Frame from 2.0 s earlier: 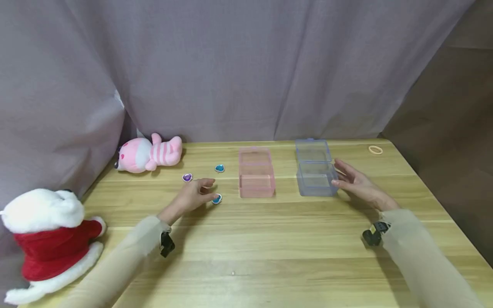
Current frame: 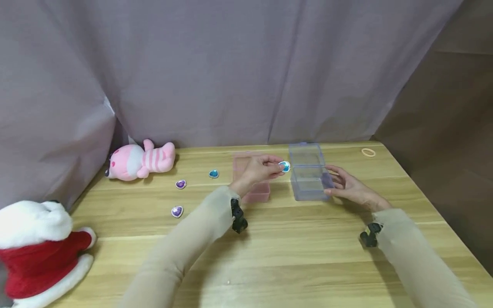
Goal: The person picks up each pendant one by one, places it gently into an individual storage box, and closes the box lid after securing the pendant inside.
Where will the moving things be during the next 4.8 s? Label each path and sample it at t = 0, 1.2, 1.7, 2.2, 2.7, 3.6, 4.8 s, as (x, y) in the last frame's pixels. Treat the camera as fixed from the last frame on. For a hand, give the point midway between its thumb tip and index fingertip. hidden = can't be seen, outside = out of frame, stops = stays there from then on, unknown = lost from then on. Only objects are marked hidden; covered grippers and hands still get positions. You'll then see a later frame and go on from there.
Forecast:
blue heart pendant: (284, 167) (320, 180) (321, 185) (323, 189) (322, 194) stops
left hand: (291, 165) (326, 178) (327, 184) (328, 186) (327, 187) (326, 186) (223, 163)

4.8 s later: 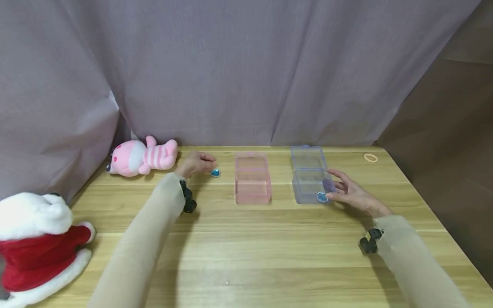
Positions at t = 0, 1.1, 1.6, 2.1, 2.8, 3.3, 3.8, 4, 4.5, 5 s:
blue heart pendant: (216, 173) (247, 148) (307, 169) (320, 177) (323, 179) (324, 182) (323, 183) (323, 184) stops
left hand: (225, 163) (254, 148) (313, 168) (326, 175) (329, 180) stops

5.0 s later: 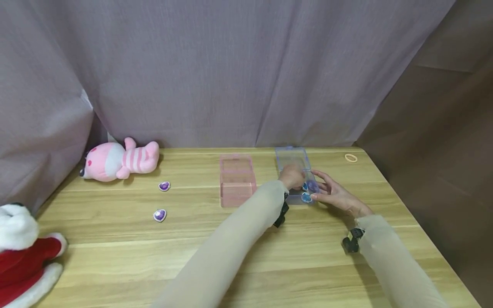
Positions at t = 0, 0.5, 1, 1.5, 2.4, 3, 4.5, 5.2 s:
purple heart pendant: (160, 215) (160, 215) (160, 215) (160, 215) (160, 215) (160, 214) (233, 178) (249, 184)
left hand: (310, 181) (310, 180) (314, 175) (275, 158) (168, 198) (172, 209) (240, 176) (255, 183)
right hand: (319, 183) (319, 183) (319, 182) (321, 168) (260, 183) stops

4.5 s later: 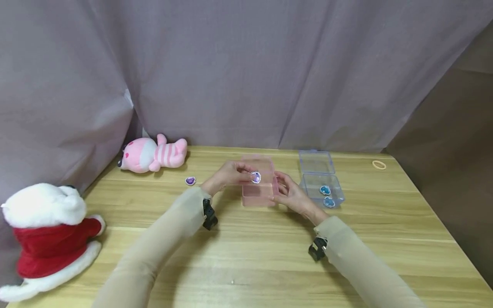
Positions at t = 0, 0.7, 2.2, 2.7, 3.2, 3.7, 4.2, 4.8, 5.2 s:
purple heart pendant: (256, 177) (271, 184) (269, 199) stops
purple heart pendant: (190, 181) (190, 181) (190, 181) (190, 181) (190, 181) (191, 181) (194, 181) (227, 169) (256, 172)
left hand: (263, 175) (277, 183) (273, 194) (273, 194) (229, 165) (200, 179) (204, 180) (235, 168) (262, 169)

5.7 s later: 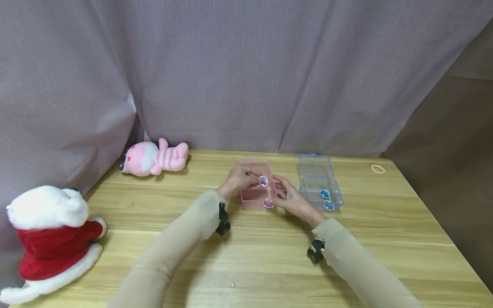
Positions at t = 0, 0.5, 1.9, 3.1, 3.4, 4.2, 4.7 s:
purple heart pendant: (263, 181) (266, 185) (267, 191) (264, 192) stops
left hand: (270, 179) (272, 184) (272, 189) (267, 188) (267, 177) (246, 160) (246, 162)

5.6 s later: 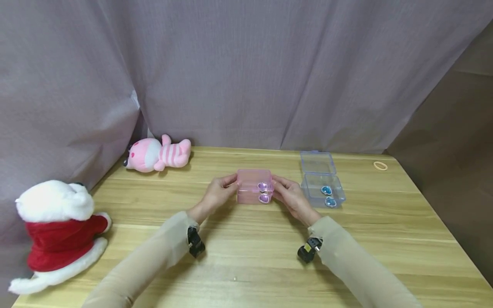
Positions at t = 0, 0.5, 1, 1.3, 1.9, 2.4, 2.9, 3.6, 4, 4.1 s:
left hand: (247, 178) (247, 182) (247, 182) (247, 182) (247, 183) (247, 183) (245, 181) (281, 157) (301, 156) (302, 157)
right hand: (280, 179) (278, 181) (278, 182) (278, 182) (278, 182) (278, 183) (286, 178) (350, 181) (346, 188) (346, 188)

